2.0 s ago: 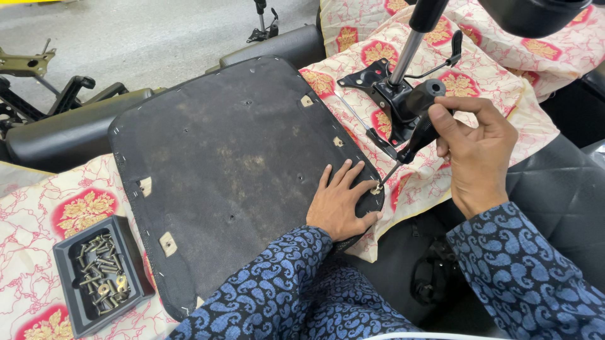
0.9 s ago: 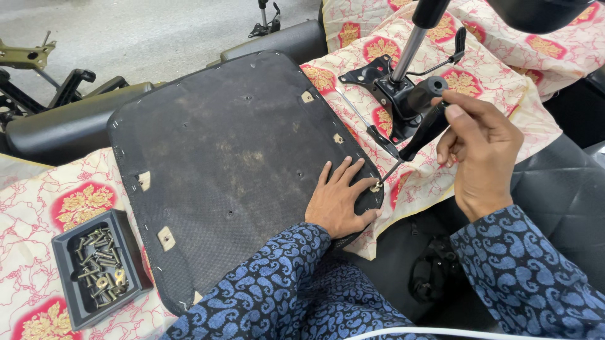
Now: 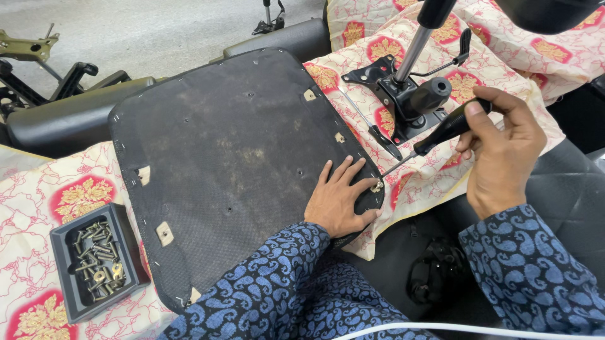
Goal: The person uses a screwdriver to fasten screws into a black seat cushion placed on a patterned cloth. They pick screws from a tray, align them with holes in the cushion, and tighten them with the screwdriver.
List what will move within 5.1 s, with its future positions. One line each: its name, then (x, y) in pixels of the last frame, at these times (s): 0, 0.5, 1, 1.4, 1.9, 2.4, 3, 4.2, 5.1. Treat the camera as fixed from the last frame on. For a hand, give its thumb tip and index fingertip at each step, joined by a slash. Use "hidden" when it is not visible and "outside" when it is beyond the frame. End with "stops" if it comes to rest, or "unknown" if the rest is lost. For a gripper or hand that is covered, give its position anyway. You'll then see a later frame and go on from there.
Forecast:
long thin screwdriver with black handle: (431, 143) (415, 111) (376, 114) (372, 130) (378, 126) stops
left hand: (377, 215)/(374, 183) (377, 215)/(376, 182) (377, 216)/(374, 182) (376, 216)/(374, 182) (378, 216)/(374, 180) (380, 217)/(370, 169) stops
right hand: (468, 108)/(476, 94) (467, 114)/(470, 102) (405, 119)/(406, 111) (387, 141)/(384, 134) (374, 191)/(385, 183) (378, 188)/(378, 179) (379, 192)/(376, 180) (382, 191)/(378, 169) (377, 191)/(377, 170)

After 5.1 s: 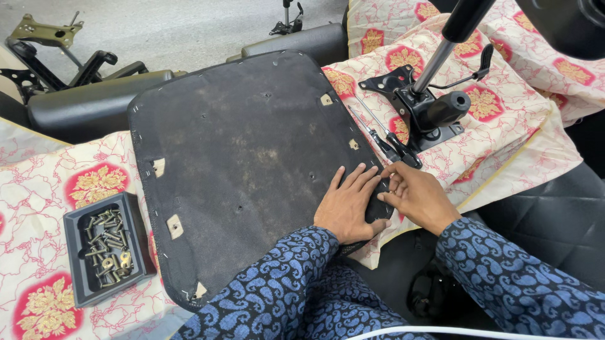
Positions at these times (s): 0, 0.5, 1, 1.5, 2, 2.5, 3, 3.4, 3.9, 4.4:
right hand: (385, 198)/(386, 177) (388, 199)/(384, 176) (398, 199)/(381, 174) (392, 196)/(384, 169) (391, 194)/(383, 171) (388, 193)/(388, 167) (394, 196)/(378, 166) (392, 195)/(381, 172) (388, 196)/(385, 177) (388, 197)/(384, 171)

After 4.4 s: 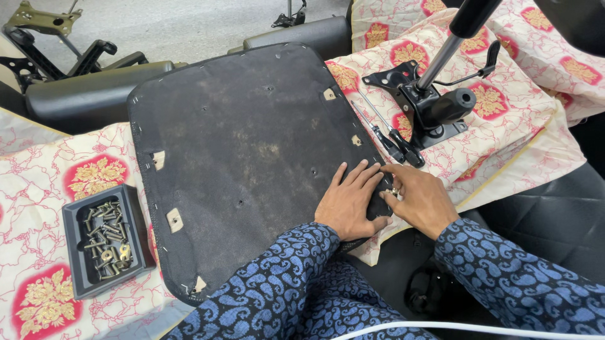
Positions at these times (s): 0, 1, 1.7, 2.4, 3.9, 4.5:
right hand: (387, 194)/(384, 167) (399, 193)/(393, 187) (395, 198)/(387, 182) (386, 191)/(387, 179) (391, 193)/(391, 179) (395, 191)/(404, 200)

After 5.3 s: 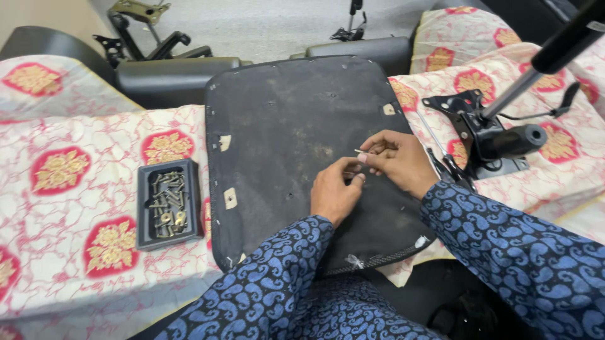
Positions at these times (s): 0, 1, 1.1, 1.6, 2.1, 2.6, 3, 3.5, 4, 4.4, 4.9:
left hand: (362, 176)/(358, 162) (187, 230)/(172, 220) (193, 222)/(181, 211) (267, 186)/(242, 165) (273, 183)/(250, 164) stops
right hand: (362, 159)/(362, 151) (195, 206)/(186, 195) (218, 193)/(209, 186) (360, 166)/(356, 163) (365, 169)/(362, 166) (363, 169)/(361, 166) (364, 165)/(362, 162) (366, 167)/(365, 165) (377, 163)/(377, 158) (441, 159)/(439, 155) (436, 166)/(445, 158)

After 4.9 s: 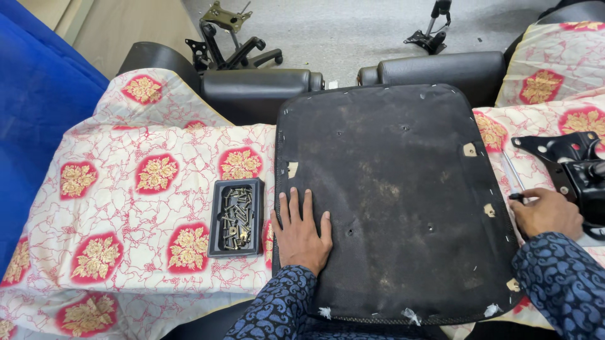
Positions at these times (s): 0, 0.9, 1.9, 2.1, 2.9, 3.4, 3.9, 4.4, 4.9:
shorter screwdriver with black handle: (518, 196) (394, 181) (391, 186) stops
left hand: (326, 215)/(306, 190) (285, 225)/(280, 211) (242, 196)/(242, 188) (242, 195)/(243, 188) (219, 215)/(224, 207) (220, 220)/(220, 211) (239, 191)/(232, 188) (288, 182)/(285, 177) (283, 170)/(276, 164)
right hand: (513, 205)/(526, 197) (387, 172)/(397, 160) (310, 209)/(307, 201) (310, 203)/(310, 197) (311, 199)/(312, 193) (312, 199)/(313, 194) (311, 184)/(313, 182) (292, 173)/(291, 172) (293, 161)/(292, 157)

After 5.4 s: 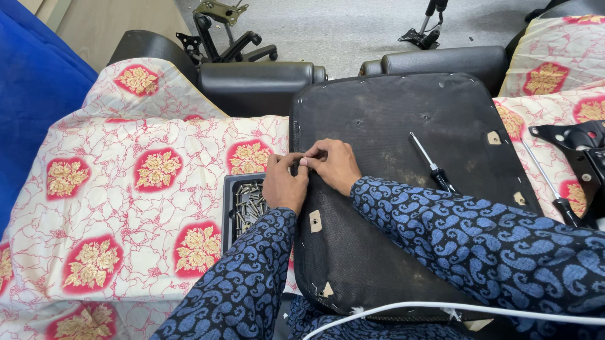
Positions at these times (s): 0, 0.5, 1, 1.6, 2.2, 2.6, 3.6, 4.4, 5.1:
shorter screwdriver with black handle: (438, 175) (438, 175) (429, 175) (379, 154) (320, 134) (318, 134) (307, 120) (309, 128) (291, 125)
right hand: (303, 160)/(307, 156) (364, 148)/(371, 139) (423, 201)/(437, 169) (389, 151)/(402, 118) (323, 118)/(336, 65) (311, 119)/(320, 64) (296, 123)/(297, 79) (311, 106)/(317, 64) (291, 110)/(291, 70)

